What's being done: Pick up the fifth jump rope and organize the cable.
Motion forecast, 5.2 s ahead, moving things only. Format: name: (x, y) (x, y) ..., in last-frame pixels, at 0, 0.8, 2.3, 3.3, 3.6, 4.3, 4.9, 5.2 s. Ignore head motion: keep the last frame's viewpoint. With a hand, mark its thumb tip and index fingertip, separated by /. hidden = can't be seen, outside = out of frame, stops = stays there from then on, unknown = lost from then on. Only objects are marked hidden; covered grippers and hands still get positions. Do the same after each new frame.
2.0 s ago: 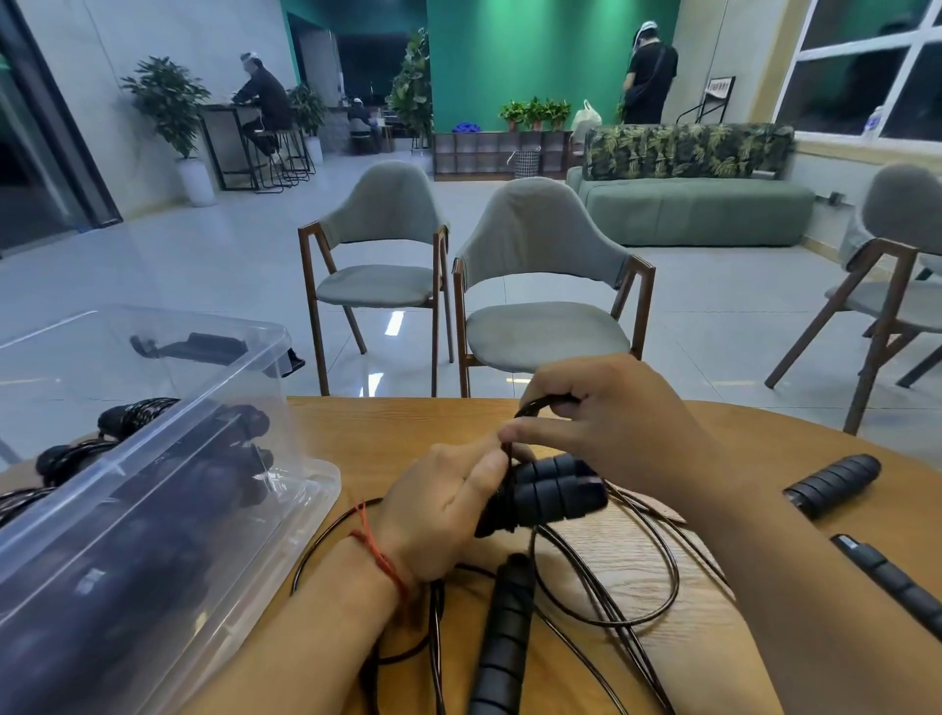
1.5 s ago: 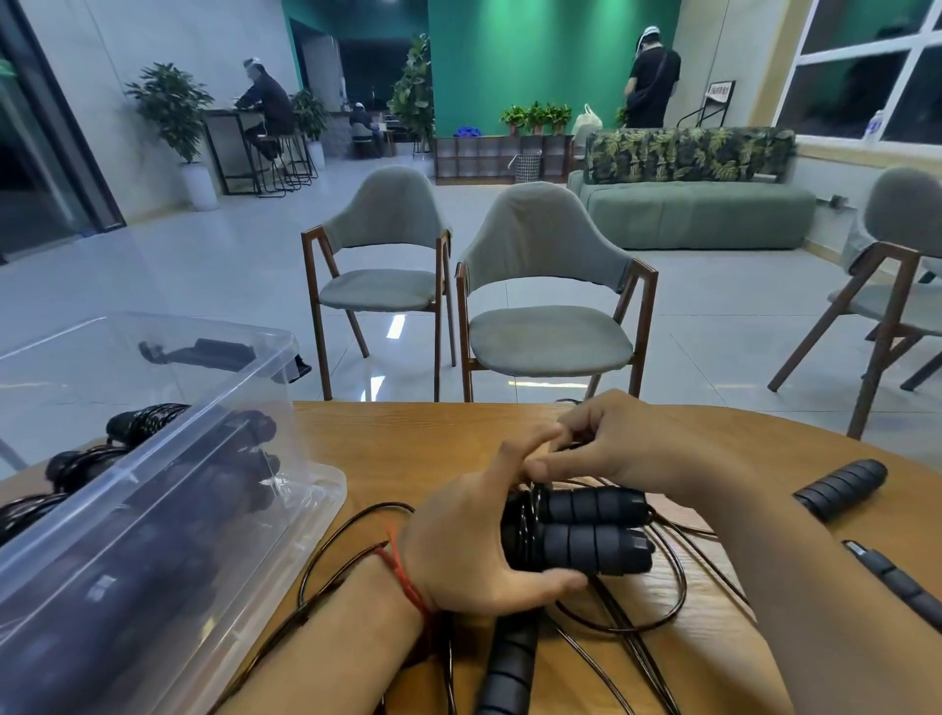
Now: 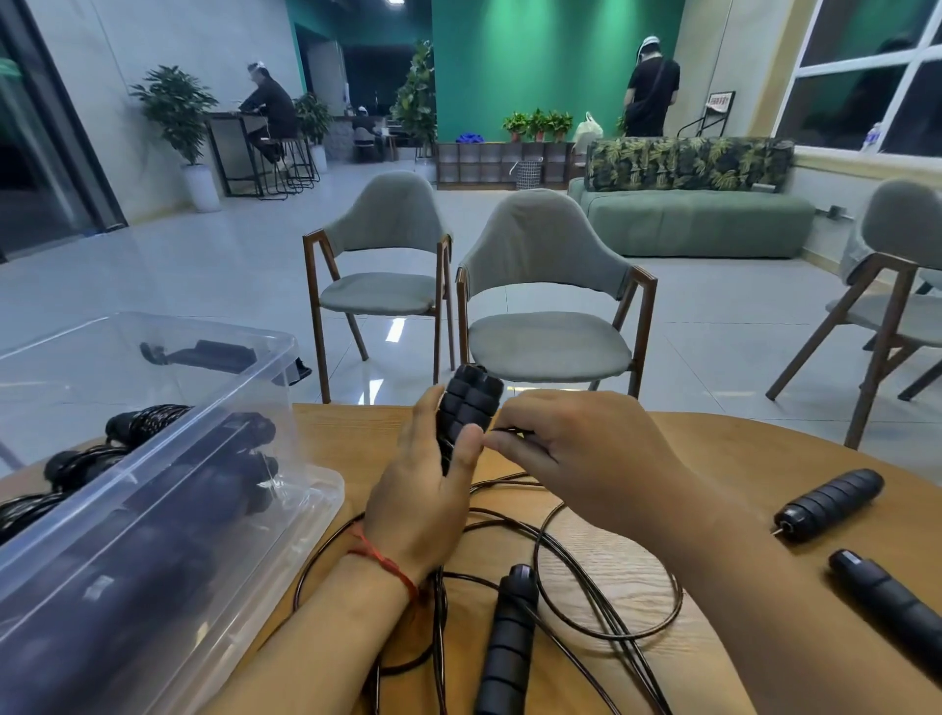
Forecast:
black jump rope with foam handles: (462, 427) (546, 526) (455, 428) (539, 507) (476, 432) (433, 420) (519, 477) (540, 504)
left hand: (471, 427)/(454, 381) (570, 561)/(549, 423) (464, 421)/(445, 377) (559, 531)/(536, 421) (467, 439)/(474, 397) (450, 416)/(427, 403) (554, 500)/(528, 441) (572, 539)/(538, 424)
right hand: (492, 428)/(502, 443) (535, 481)/(567, 477) (485, 435)/(508, 464) (541, 443)/(557, 454) (510, 416)/(511, 445) (484, 440)/(503, 462) (506, 428)/(525, 435) (534, 449)/(541, 432)

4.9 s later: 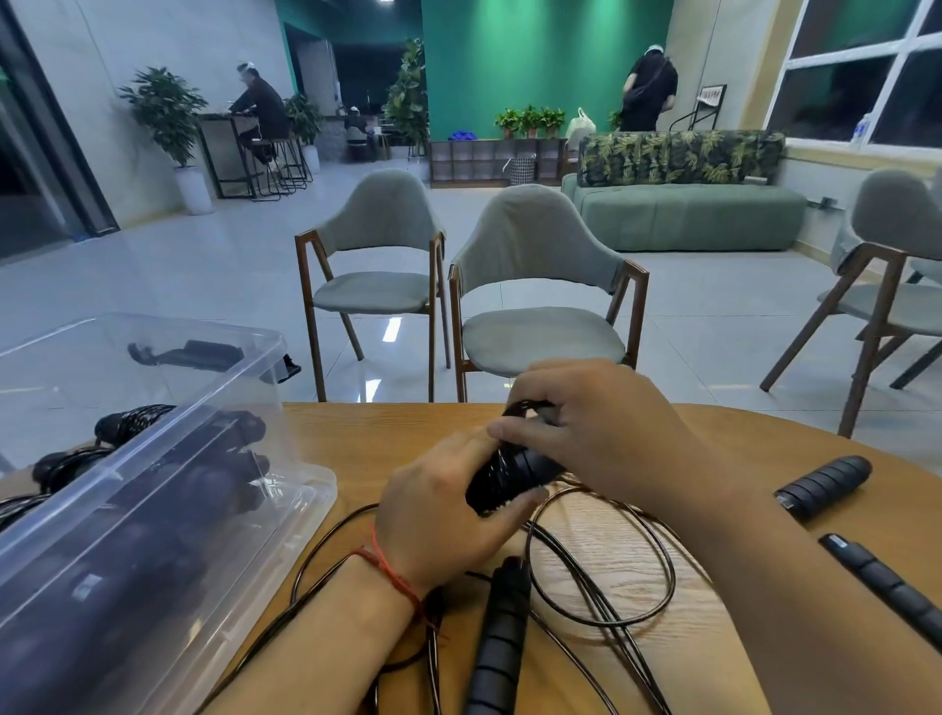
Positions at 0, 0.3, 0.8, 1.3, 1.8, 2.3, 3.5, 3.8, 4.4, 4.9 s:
black jump rope with foam handles: (508, 469) (529, 494) (495, 462) (418, 407) (457, 414) (466, 458) (451, 431) (428, 425) (468, 420) (444, 428)
left hand: (543, 491)/(517, 433) (561, 528)/(525, 416) (504, 479)/(495, 404) (433, 406)/(408, 380) (486, 437)/(437, 364) (499, 452)/(476, 426) (425, 404)/(465, 404) (402, 392)/(437, 395) (471, 425)/(455, 379) (478, 421)/(449, 400)
right hand: (493, 420)/(513, 427) (522, 440)/(529, 424) (523, 412)/(518, 436) (473, 433)/(486, 464) (484, 427)/(487, 471) (489, 430)/(452, 427) (519, 422)/(547, 460) (489, 426)/(504, 438) (503, 409)/(505, 427) (484, 421)/(471, 413)

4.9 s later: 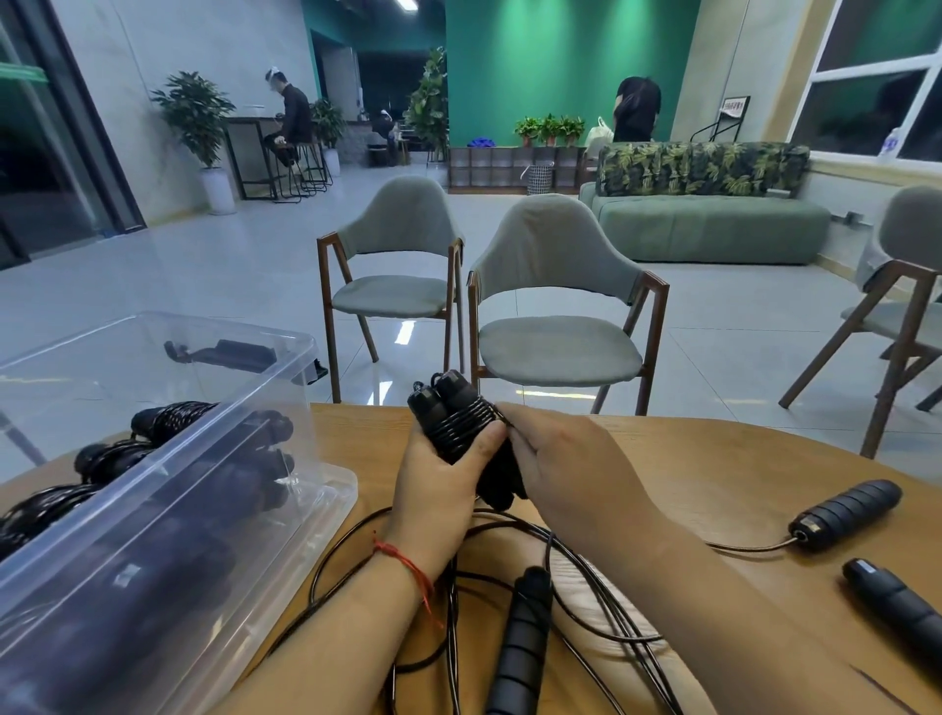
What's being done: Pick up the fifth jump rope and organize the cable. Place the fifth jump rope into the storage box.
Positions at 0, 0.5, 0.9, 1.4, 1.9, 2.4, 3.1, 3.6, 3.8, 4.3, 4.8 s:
black jump rope with foam handles: (467, 435) (480, 430) (516, 402) (494, 385) (337, 281) outside (106, 388) (122, 397) (124, 387) (93, 393) (123, 398)
left hand: (501, 430)/(472, 407) (472, 419)/(474, 393) (491, 411)/(504, 390) (479, 378)/(484, 367) (311, 264)/(334, 253) outside outside outside outside outside (377, 432)/(374, 401)
right hand: (507, 430)/(493, 422) (464, 478)/(483, 403) (500, 446)/(522, 383) (492, 417)/(499, 355) (372, 345)/(385, 236) outside (145, 409)/(172, 366) (190, 396)/(186, 371) (175, 394)/(203, 358) (115, 382)/(161, 300) (375, 344)/(404, 303)

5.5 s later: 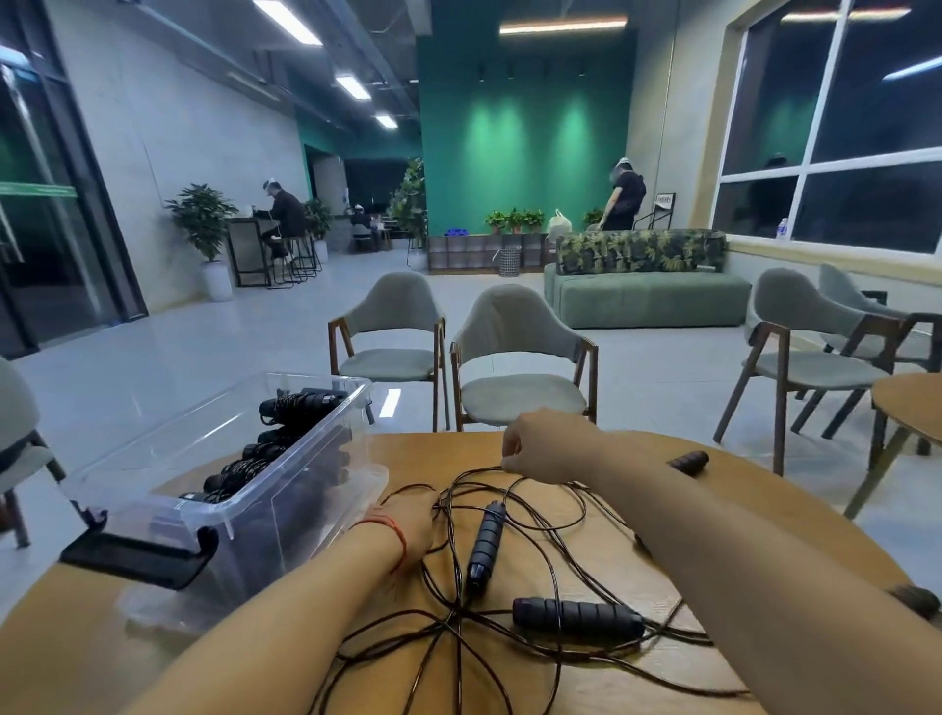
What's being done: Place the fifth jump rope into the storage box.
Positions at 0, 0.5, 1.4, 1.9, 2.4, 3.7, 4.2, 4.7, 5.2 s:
black jump rope with foam handles: (683, 466) (679, 469) (630, 382) (609, 384) (623, 382) (533, 404) (508, 345) (469, 355) (523, 364)
left hand: (431, 522)/(437, 515) (461, 479)/(460, 479) (428, 405)/(425, 417) (484, 361)/(483, 372) (495, 434)/(467, 387) (509, 299)/(518, 341) (418, 158)/(440, 204) (364, 160)/(388, 210) (390, 179)/(406, 224)
right hand: (503, 461)/(507, 459) (501, 475)/(478, 440) (618, 246)/(605, 273) (550, 309)/(567, 271) (544, 271)/(548, 291) (531, 247)/(515, 280) (501, 474)/(495, 483) (513, 438)/(481, 468) (548, 331)/(523, 347)

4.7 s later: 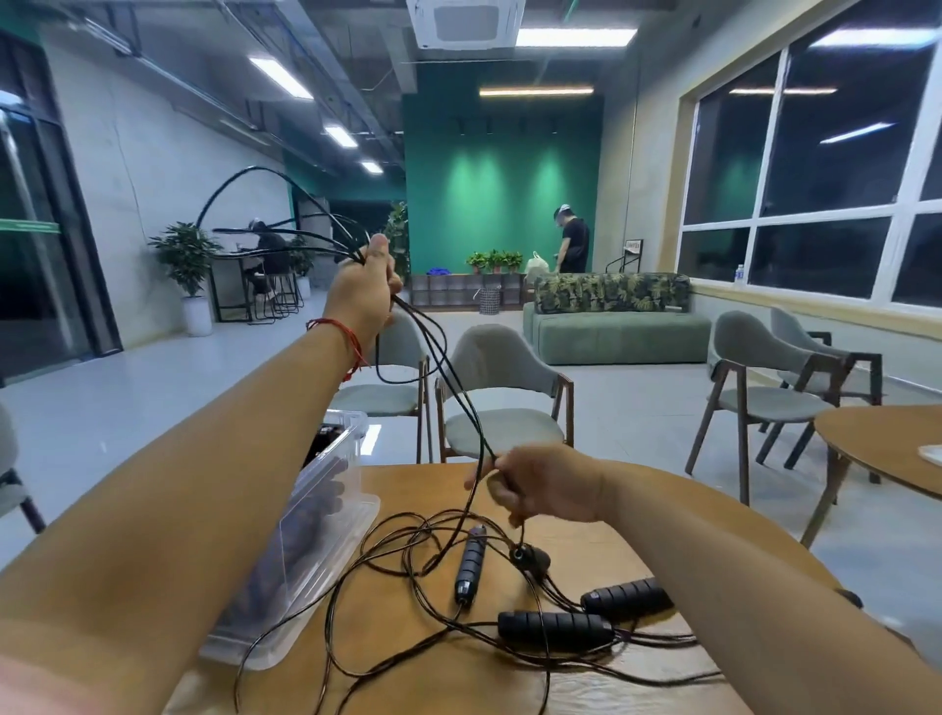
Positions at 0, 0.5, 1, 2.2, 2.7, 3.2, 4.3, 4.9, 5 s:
black jump rope with foam handles: (456, 391) (504, 399) (511, 412) (529, 484) (537, 521) (507, 502) (523, 499) (523, 499) (516, 483)
left hand: (375, 233)/(394, 272) (396, 248)/(409, 284) (419, 266)/(430, 304) (464, 441)/(457, 458) (520, 454)/(523, 478) (470, 398)/(486, 419) (446, 408)/(458, 423) (474, 429)/(489, 451) (495, 447)/(509, 471)
right hand: (496, 461)/(469, 488) (525, 370)/(504, 384) (533, 445)/(536, 454) (546, 422)/(536, 424) (524, 405)/(509, 414) (469, 459)/(463, 462) (487, 457)/(482, 464) (494, 451)/(493, 457) (500, 435)/(499, 439)

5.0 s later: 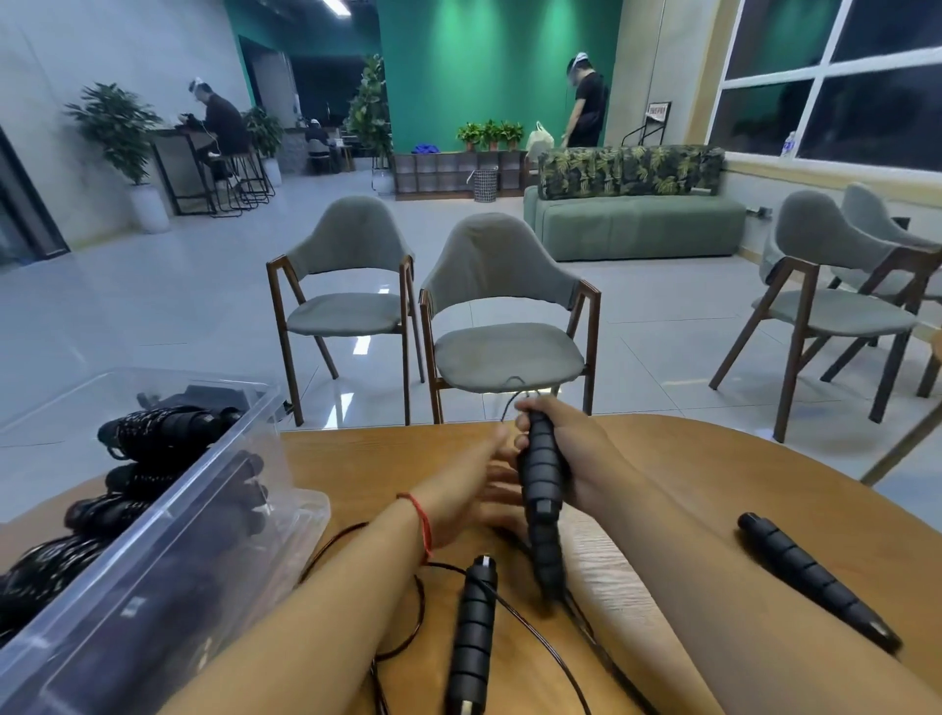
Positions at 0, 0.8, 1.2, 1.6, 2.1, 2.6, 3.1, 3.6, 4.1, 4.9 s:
black jump rope with foam handles: (542, 486) (543, 458) (540, 451) (527, 462) (535, 459) (498, 465) (503, 469) (508, 469) (507, 468) (456, 459)
left hand: (506, 425)/(528, 456) (470, 452)/(482, 495) (475, 445)/(469, 471) (521, 485)/(513, 521) (513, 479)/(506, 477) (471, 450)/(486, 449) (498, 465)/(507, 451) (496, 462)/(512, 449) (517, 478)/(515, 450) (439, 489)/(432, 455)
right hand: (514, 407)/(512, 410) (578, 404)/(583, 405) (577, 390)/(580, 390) (562, 395)/(565, 393) (563, 394)/(566, 391) (519, 409)/(509, 393) (524, 404)/(513, 388) (529, 402)/(514, 391) (530, 402)/(519, 392) (487, 438)/(483, 455)

